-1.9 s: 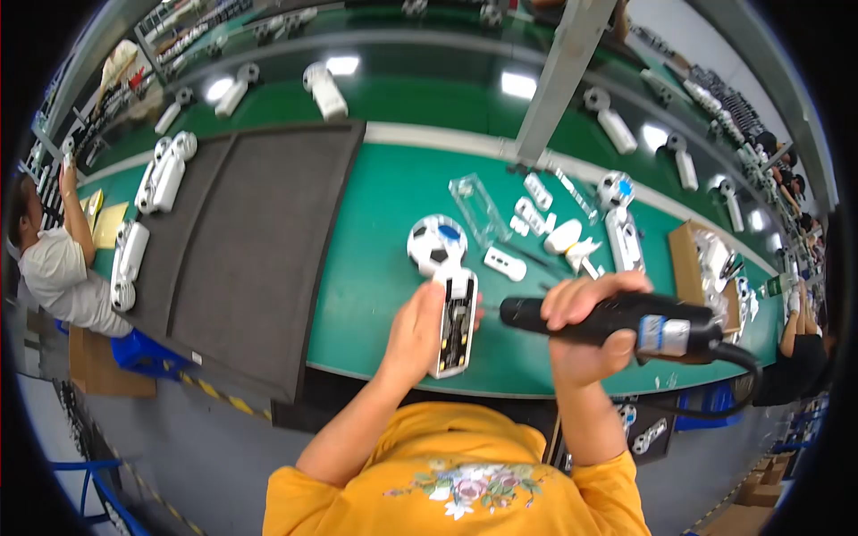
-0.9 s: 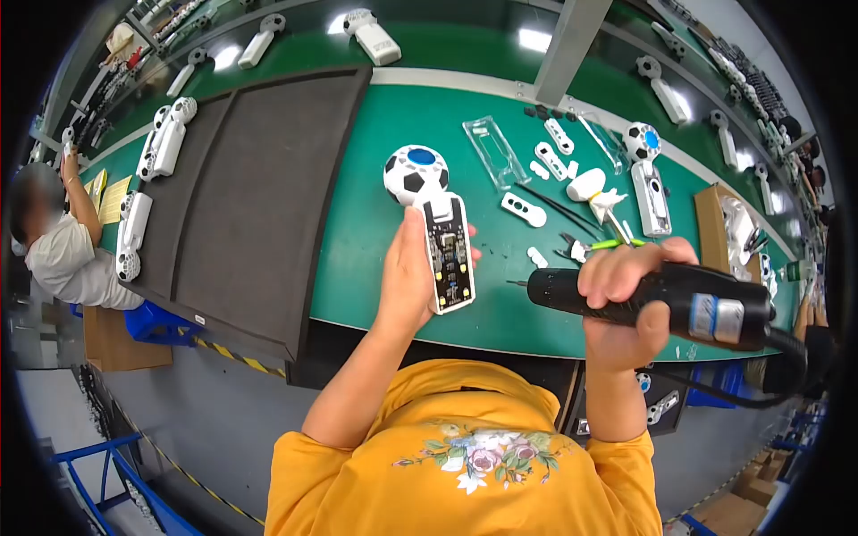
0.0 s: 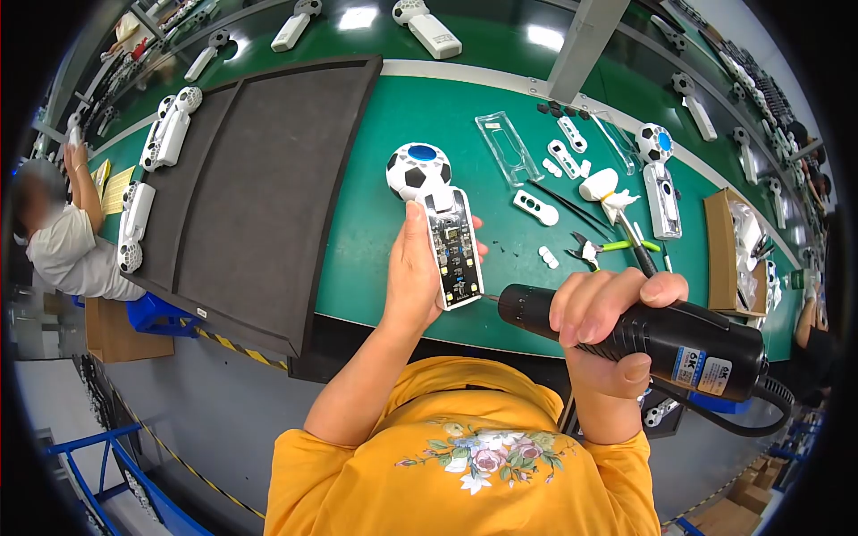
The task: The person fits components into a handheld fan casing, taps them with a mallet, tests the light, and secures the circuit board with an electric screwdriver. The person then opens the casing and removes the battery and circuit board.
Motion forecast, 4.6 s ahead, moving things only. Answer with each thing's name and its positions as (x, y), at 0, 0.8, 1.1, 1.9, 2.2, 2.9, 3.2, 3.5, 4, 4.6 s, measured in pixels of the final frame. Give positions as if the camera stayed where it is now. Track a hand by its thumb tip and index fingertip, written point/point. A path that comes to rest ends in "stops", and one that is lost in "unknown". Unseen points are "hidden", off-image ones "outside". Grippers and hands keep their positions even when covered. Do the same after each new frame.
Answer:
white soccer-ball fan casing: (442, 218) (458, 227) (480, 231) (437, 224) (443, 228) (443, 229) (440, 224) (424, 219) (440, 197) (442, 191)
black electric screwdriver: (633, 331) (677, 286) (676, 273) (738, 303) (765, 304) (714, 258) (712, 245) stops
black circuit board: (456, 257) (468, 273) (483, 278) (443, 269) (444, 272) (448, 273) (448, 274) (433, 272) (436, 241) hidden
left hand: (408, 203)/(460, 204) (435, 218)/(472, 219) (461, 221)/(495, 230) (414, 213)/(451, 217) (425, 217)/(455, 224) (430, 219)/(444, 229) (443, 231)/(439, 226) (432, 226)/(419, 216) (444, 212)/(438, 200) (451, 206)/(436, 193)
right hand: (643, 384)/(654, 281) (685, 308)/(694, 230) (668, 286)/(674, 218) (773, 308)/(758, 251) (780, 277)/(769, 280) (707, 238)/(712, 222) (580, 223)/(575, 200) (583, 215)/(575, 190) (674, 247)/(675, 242) (666, 260)/(669, 252)

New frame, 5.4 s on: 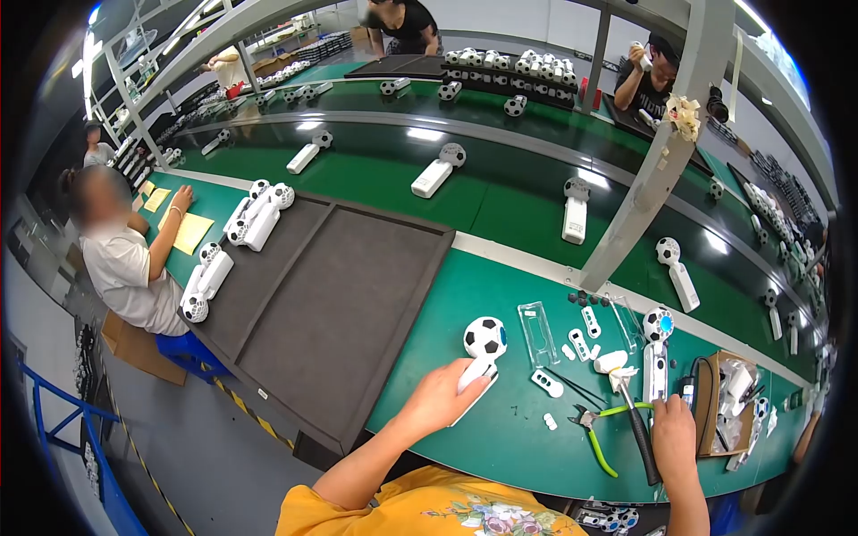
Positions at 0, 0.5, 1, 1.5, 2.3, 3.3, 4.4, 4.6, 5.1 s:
flat metal pry tool: hidden hidden (573, 387) (570, 392) (581, 374) (502, 369) (487, 382) stops
left hand: (487, 381)/(477, 367) (484, 380)/(475, 365) (484, 379)/(476, 359) (483, 387)/(480, 360) (480, 382)/(476, 357) (482, 381)/(478, 356) (464, 388)/(466, 365) (463, 387)/(465, 364) (454, 390)/(457, 368)
right hand: (664, 418)/(663, 408) (672, 417)/(673, 418) (598, 395)/(593, 385) (581, 400)/(580, 394) (598, 385)/(594, 375) (501, 377)/(509, 369) (489, 387)/(504, 383) stops

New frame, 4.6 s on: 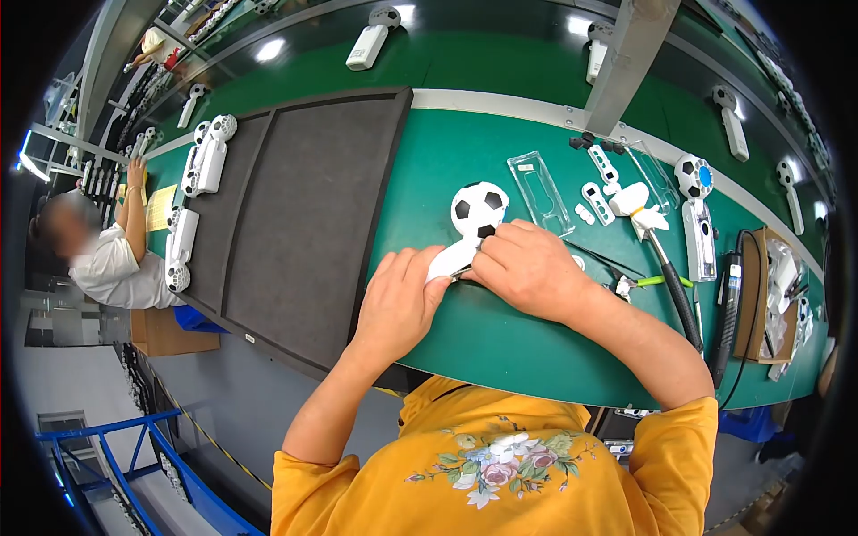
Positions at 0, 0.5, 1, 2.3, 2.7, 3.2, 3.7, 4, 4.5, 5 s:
white soccer-ball fan casing: (461, 247) (460, 251) (457, 256) (438, 242) (440, 238) (499, 271) (504, 250) (499, 270) (478, 277) (480, 287)
flat metal pry tool: (461, 273) (468, 277) (467, 277) (504, 301) (528, 339) stops
black circuit board: hidden hidden hidden (427, 286) (441, 276) (467, 315) (484, 295) (498, 296) (501, 284) (497, 317)
blue battery pack: hidden hidden hidden (414, 273) (418, 272) (452, 298) (444, 266) (474, 278) (445, 283) (439, 286)
left hand: (444, 281)/(440, 249) (432, 288)/(430, 257) (415, 298)/(413, 266) (389, 273)/(400, 258) (388, 277)/(409, 258) (448, 338)/(439, 312) (465, 314)/(492, 294) (472, 306)/(501, 286) (507, 306)/(533, 328) (405, 323)/(429, 324)
right hand: (476, 278)/(494, 270) (485, 280)/(498, 272) (482, 283)/(498, 274) (522, 325)/(509, 304) (528, 322)/(534, 289) (541, 217)/(530, 188) (534, 219)/(548, 187) (570, 225)/(566, 216) (577, 242)/(543, 241) (522, 318)/(551, 258)

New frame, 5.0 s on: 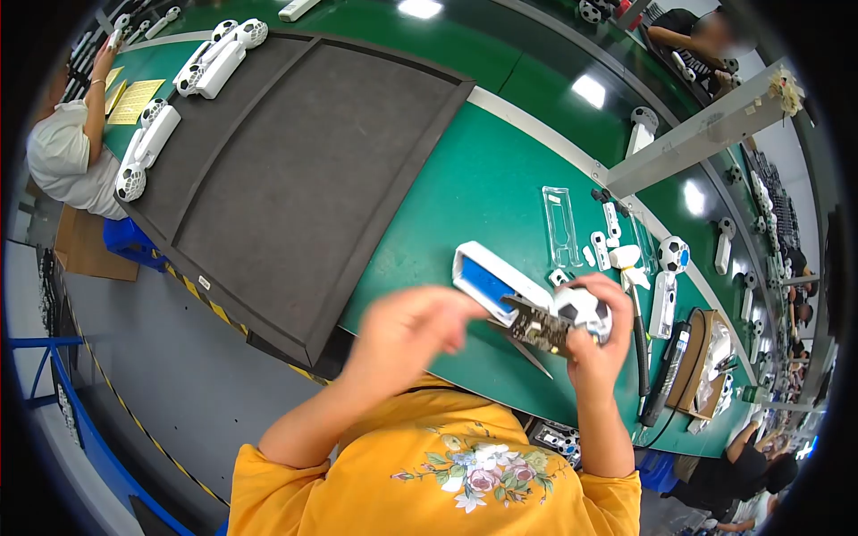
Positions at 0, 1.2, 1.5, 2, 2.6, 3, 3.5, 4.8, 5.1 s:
white soccer-ball fan casing: (530, 295) (578, 108) (559, 130) (517, 255) (460, 246) (490, 260) (495, 266) (524, 274) (526, 276)
black tweezers: (607, 304) (607, 304) (607, 304) (607, 304) (607, 304) (607, 304) (602, 296) (552, 365) (558, 367)
black circuit board: (539, 326) (568, 123) (549, 146) (557, 259) (478, 194) (523, 242) (525, 257) (553, 273) (555, 274)
blue battery pack: (487, 283) (541, 84) (531, 112) (474, 288) (465, 287) (496, 310) (494, 311) (526, 318) (529, 319)
left hand: (462, 312)/(477, 319) (387, 173)/(405, 184) (396, 172)/(407, 181) (464, 285)/(485, 249) (466, 242)/(480, 227) (483, 258)/(504, 249) (477, 254)/(505, 257) (515, 259)/(532, 270) (519, 258)/(533, 270)
right hand: (572, 331)/(596, 286) (583, 134)/(601, 108) (580, 144)/(590, 123) (586, 187)/(539, 172) (531, 284)/(524, 266) (503, 356)/(515, 341) (608, 307)/(616, 297) (548, 381)/(542, 355) (547, 380)/(547, 357)

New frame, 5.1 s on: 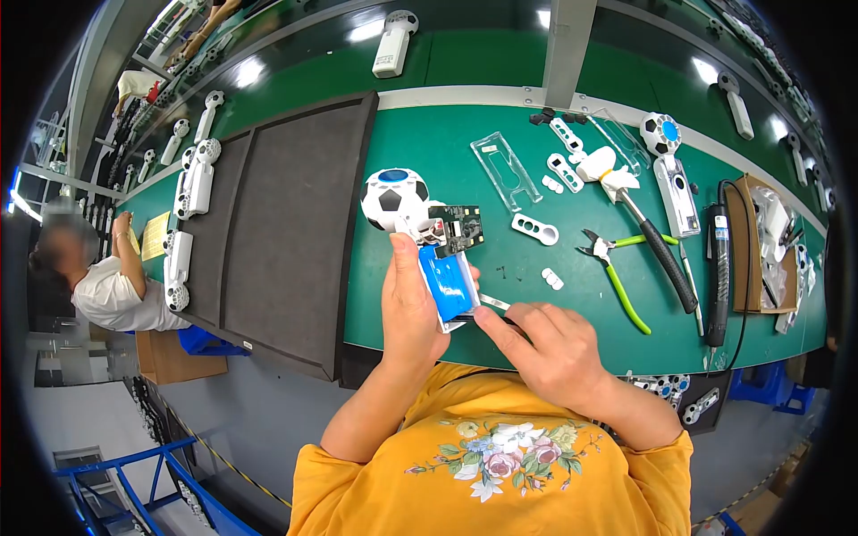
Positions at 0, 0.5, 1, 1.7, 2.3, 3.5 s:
white soccer-ball fan casing: (424, 244) (435, 249) (441, 245) (448, 231) (461, 241) (449, 291)
black tweezers: (507, 320) (512, 320) (518, 321) (540, 309) (572, 272) (626, 229)
black circuit board: (457, 228) (461, 223) (475, 230) (484, 211) (496, 186) (502, 282)
blue battery pack: (448, 283) (454, 282) (463, 284) (471, 269) (530, 234) (527, 255)
left hand: (389, 235)/(444, 234) (395, 233)/(453, 232) (410, 233)/(458, 233) (407, 215)/(469, 220) (408, 222)/(478, 216) (388, 241)/(483, 256)
right hand: (515, 337)/(486, 313) (550, 313)/(530, 290) (525, 334)/(497, 312) (535, 318)/(511, 293) (567, 289)/(556, 269) (519, 314)/(508, 268)

